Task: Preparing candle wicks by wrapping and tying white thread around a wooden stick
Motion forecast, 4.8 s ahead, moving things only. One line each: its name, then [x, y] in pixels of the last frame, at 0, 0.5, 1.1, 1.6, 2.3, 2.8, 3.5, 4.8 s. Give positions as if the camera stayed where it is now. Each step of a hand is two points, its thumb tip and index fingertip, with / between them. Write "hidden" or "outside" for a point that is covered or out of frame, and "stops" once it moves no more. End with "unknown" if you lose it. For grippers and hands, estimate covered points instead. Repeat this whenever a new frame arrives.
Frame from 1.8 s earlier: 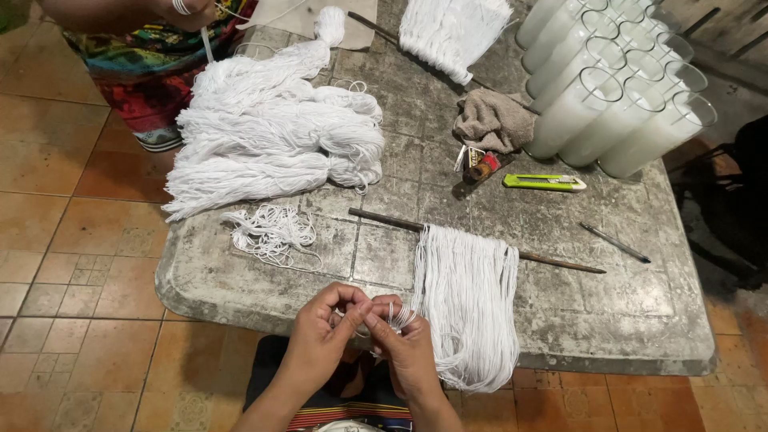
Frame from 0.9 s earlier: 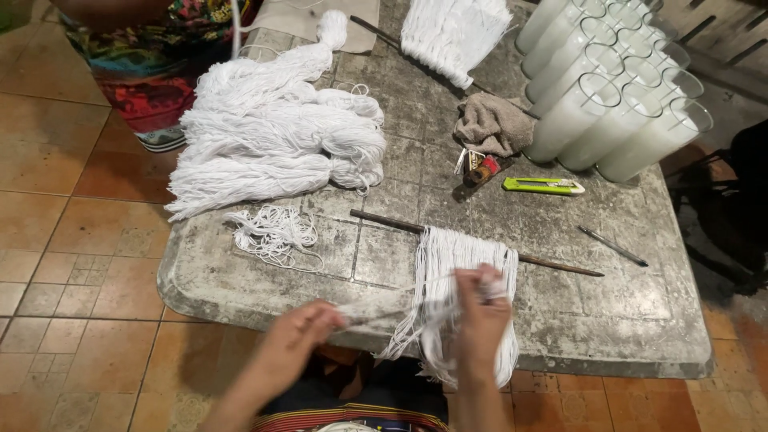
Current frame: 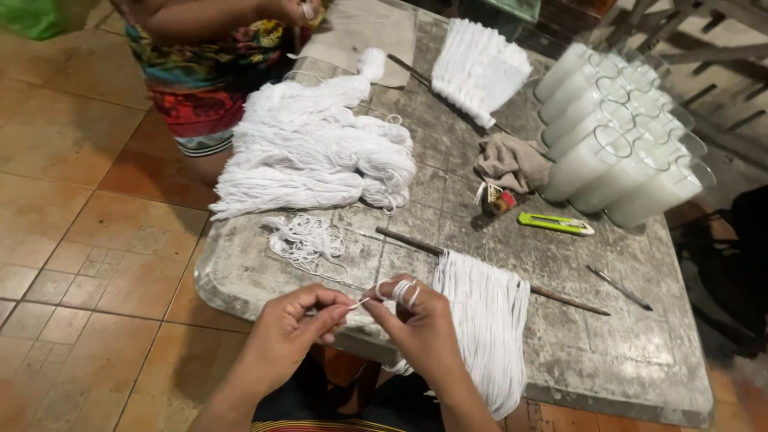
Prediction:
bunch of white wick strands: [401, 295] [395, 334] [410, 329] [408, 325] [405, 323] [407, 329] [422, 318] [397, 315]
left hand: [343, 311]/[351, 306] [368, 326]/[378, 319] [385, 344]/[385, 365] [380, 323]/[377, 323] [380, 317]/[382, 322] [366, 305]/[370, 306] [377, 316]/[378, 318] [387, 321]/[398, 319]
right hand: [364, 304]/[368, 301] [392, 336]/[392, 338] [399, 322]/[402, 321] [389, 331]/[395, 329] [396, 315]/[394, 325] [392, 322]/[392, 327] [407, 315]/[401, 301] [404, 313]/[387, 309]

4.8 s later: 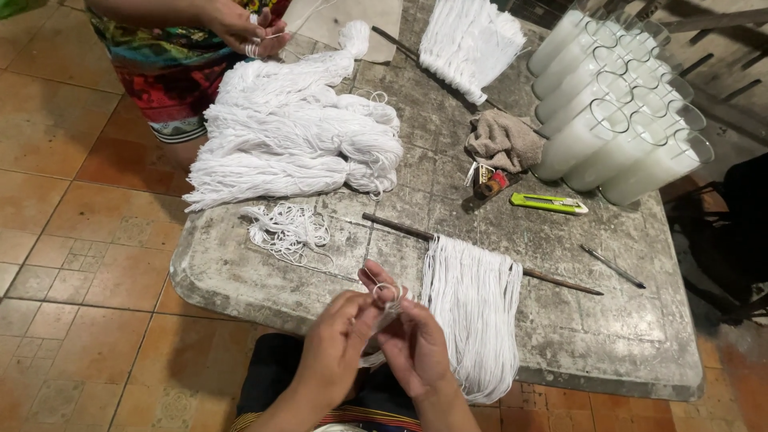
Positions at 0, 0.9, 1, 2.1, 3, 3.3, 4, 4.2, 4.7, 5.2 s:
bunch of white wick strands: [386, 305] [394, 332] [396, 326] [460, 337] [425, 310] [487, 297] [369, 273] [365, 272] stops
left hand: [375, 312]/[387, 308] [326, 312]/[328, 309] [294, 291]/[296, 289] [331, 255]/[341, 267] [405, 335]/[407, 338] [353, 281]/[350, 304] [309, 299]/[305, 296] [324, 291]/[317, 282] [297, 274]/[290, 276] [294, 277]/[288, 276]
right hand: [393, 303]/[376, 299] [440, 273]/[437, 281] [437, 263]/[428, 276] [438, 340]/[450, 351] [410, 297]/[410, 303] [484, 268]/[480, 276] [343, 289]/[346, 271] [339, 284]/[341, 276] [343, 280]/[349, 279] [341, 281]/[349, 281]

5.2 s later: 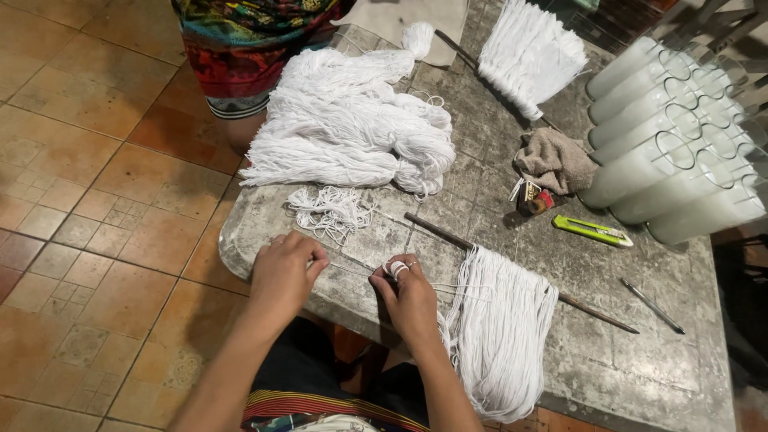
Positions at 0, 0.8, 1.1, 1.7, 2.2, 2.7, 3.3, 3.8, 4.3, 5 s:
bunch of white wick strands: [396, 270] [397, 269] [397, 269] [424, 290] [536, 308] [433, 291] [441, 316] [439, 315] [442, 311] [429, 315]
left hand: [327, 268]/[321, 265] [313, 262]/[305, 264] [312, 267]/[305, 266] [403, 295]/[407, 259] [348, 286]/[350, 276] [378, 302]/[373, 296] [403, 309]/[418, 300] [421, 328]/[411, 305] [408, 303]/[416, 295] [393, 293]/[395, 300]
right hand: [372, 279]/[379, 280] [373, 279]/[382, 281] [373, 280]/[380, 279] [391, 296]/[396, 294] [530, 281]/[527, 289] [392, 297]/[394, 286] [416, 314]/[417, 303] [417, 305]/[423, 297] [421, 308]/[415, 305] [413, 309]/[416, 314]

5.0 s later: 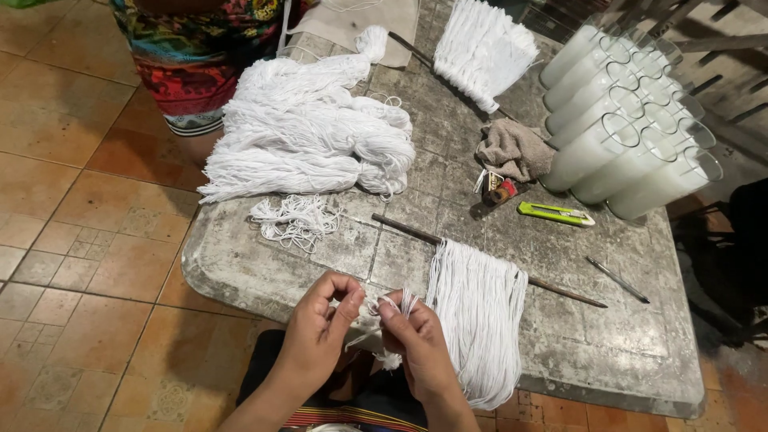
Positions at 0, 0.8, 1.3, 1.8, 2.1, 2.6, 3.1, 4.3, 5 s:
bunch of white wick strands: [398, 312] [412, 307] [405, 297] [413, 299] [406, 305] [389, 320] [378, 327] outside outside
left hand: [359, 293]/[362, 301] [353, 299]/[356, 311] [362, 312]/[354, 306] [361, 290]/[361, 289] [369, 304]/[369, 309] [370, 321]/[369, 327] [365, 323]/[368, 322] outside outside
right hand: [383, 308]/[388, 313] [393, 302]/[386, 308] [372, 303]/[376, 304] [378, 305]/[389, 310] [389, 302]/[395, 309] [385, 311]/[378, 301] [393, 314]/[398, 339] outside outside

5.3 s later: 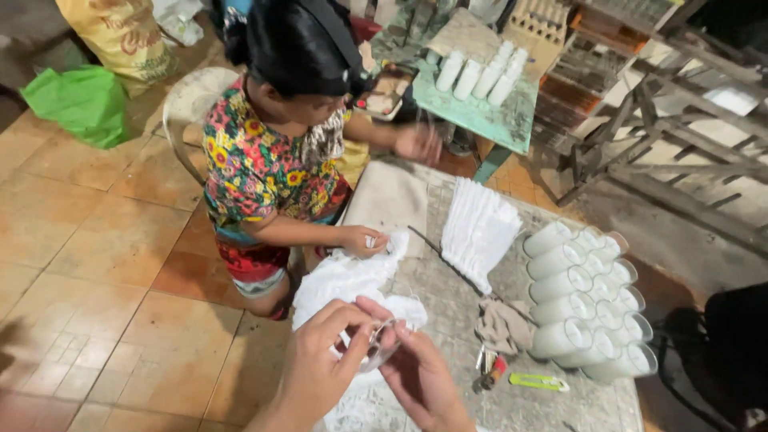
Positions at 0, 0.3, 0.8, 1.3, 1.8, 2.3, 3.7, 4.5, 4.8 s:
bunch of white wick strands: [384, 340] [364, 313] [360, 278] [346, 260] [341, 262] [340, 259] [391, 422] outside outside
left hand: [368, 331]/[375, 335] [336, 300]/[338, 307] [340, 276]/[339, 287] [330, 264]/[327, 272] [325, 267]/[325, 272] [325, 264]/[327, 271] outside/[392, 395] outside outside
right hand: [397, 330]/[390, 352] [354, 319]/[337, 335] [346, 278]/[331, 287] [329, 260]/[316, 268] [323, 262]/[312, 270] [325, 258]/[312, 268] [401, 395]/[402, 405] outside/[367, 428] outside

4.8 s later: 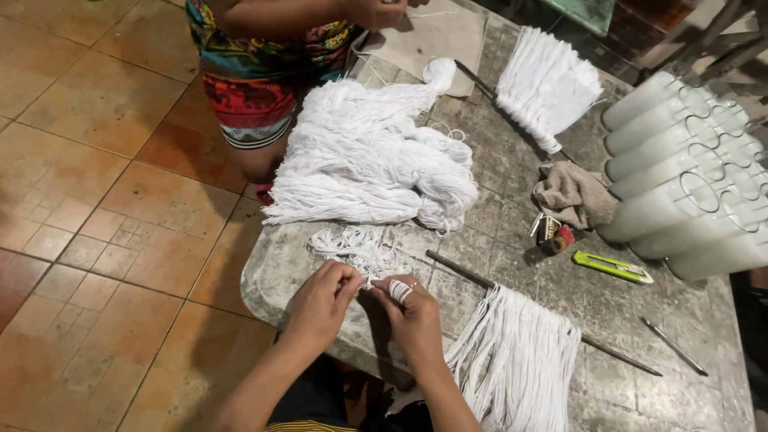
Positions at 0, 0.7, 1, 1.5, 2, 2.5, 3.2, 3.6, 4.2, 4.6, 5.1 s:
bunch of white wick strands: [400, 292] outside [595, 390] outside outside [540, 328] [610, 365] [473, 324] [460, 324] [463, 320] [461, 330]
small tangle of white thread: [356, 252] [349, 236] [361, 254] [353, 264] [366, 256] [358, 254] stops
single white thread strand: hidden hidden hidden hidden hidden hidden [434, 322] [401, 310] [399, 313] [408, 311] [389, 306]
left hand: [359, 279]/[354, 288] [358, 264]/[366, 260] [477, 368]/[497, 363] [397, 285]/[399, 277] [352, 206]/[360, 203] [413, 295]/[418, 284] [388, 307]/[394, 297] [364, 302]/[372, 288] [361, 325]/[360, 321] [399, 340]/[397, 334] [369, 316]/[366, 307]
right hand: [374, 292]/[372, 285] [513, 382]/[515, 377] [590, 359]/[581, 352] [767, 429]/outside outside [487, 326]/[488, 302] [659, 341]/[674, 334] [427, 343]/[437, 318] [432, 342]/[451, 332] [428, 324]/[432, 322] [401, 318]/[409, 325]

